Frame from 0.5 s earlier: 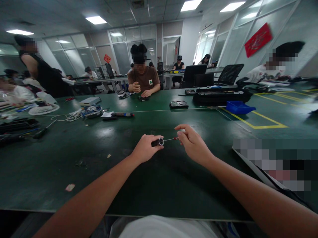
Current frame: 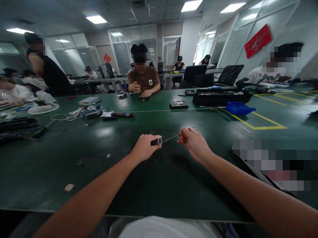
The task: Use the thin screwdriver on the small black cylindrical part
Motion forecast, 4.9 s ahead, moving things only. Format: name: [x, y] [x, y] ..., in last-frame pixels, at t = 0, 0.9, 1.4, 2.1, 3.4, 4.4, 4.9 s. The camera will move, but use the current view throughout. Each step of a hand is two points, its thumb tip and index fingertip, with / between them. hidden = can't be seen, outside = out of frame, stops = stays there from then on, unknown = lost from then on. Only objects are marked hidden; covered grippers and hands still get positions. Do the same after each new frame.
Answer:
right hand: [183, 126]/[181, 132] [176, 130]/[177, 135] [177, 131]/[175, 135] [177, 134]/[173, 129] [178, 129]/[177, 135] [177, 131]/[176, 138] [178, 132]/[173, 136]

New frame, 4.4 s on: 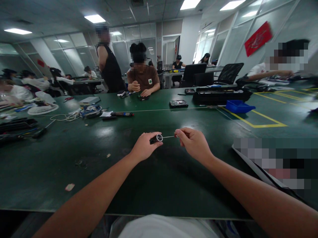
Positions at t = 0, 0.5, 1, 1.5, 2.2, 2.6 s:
thin red-handled screwdriver: [174, 137] [173, 137] [174, 138] [176, 134] [178, 131] [177, 132]
black cylinder with silver rim: [157, 139] [157, 140] [157, 141] [156, 139] [159, 139] [164, 152]
left hand: [162, 143]/[162, 134] [161, 144]/[162, 135] [161, 145]/[163, 136] [160, 143]/[162, 134] [162, 144]/[164, 134] [168, 157]/[170, 151]
right hand: [177, 130]/[175, 136] [177, 131]/[173, 135] [177, 132]/[173, 132] [182, 126]/[181, 130] stops

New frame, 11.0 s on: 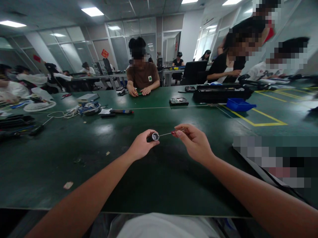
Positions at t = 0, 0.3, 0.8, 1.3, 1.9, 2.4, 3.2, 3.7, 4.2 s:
right hand: [177, 132]/[174, 129] [174, 133]/[173, 132] [173, 138]/[171, 138] [174, 133]/[172, 134] [174, 131]/[172, 132] [173, 133]/[173, 131] [183, 122]/[181, 127] [179, 126]/[177, 129] [176, 131]/[174, 132]

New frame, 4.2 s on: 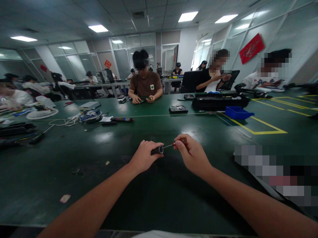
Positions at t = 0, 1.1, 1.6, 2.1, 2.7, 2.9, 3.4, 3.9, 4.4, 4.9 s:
thin red-handled screwdriver: [173, 144] [174, 146] [174, 146] [175, 145] [174, 141] [178, 140] [178, 139] [174, 144] stops
left hand: [162, 155]/[164, 145] [163, 156]/[164, 146] [163, 156]/[165, 147] [164, 156]/[165, 147] [163, 157]/[166, 147] [162, 155]/[166, 145] [161, 156]/[164, 147] [163, 158]/[165, 148] [159, 149]/[159, 142] [161, 153]/[161, 150]
right hand: [177, 141]/[175, 142] [177, 140]/[175, 142] [179, 139]/[174, 138] [179, 136]/[175, 140] [179, 135]/[176, 138] [185, 130]/[181, 136] [184, 130]/[181, 135] [178, 138]/[176, 141] stops

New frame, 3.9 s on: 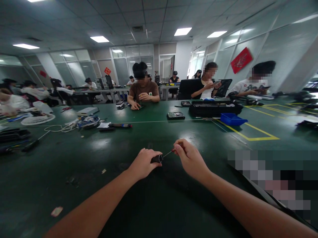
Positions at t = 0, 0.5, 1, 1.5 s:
black cylinder with silver rim: [158, 159] [153, 153] [155, 158] [155, 160]
left hand: [161, 165]/[163, 155] [157, 156]/[158, 149] [159, 160]/[159, 157] [161, 164]/[160, 160]

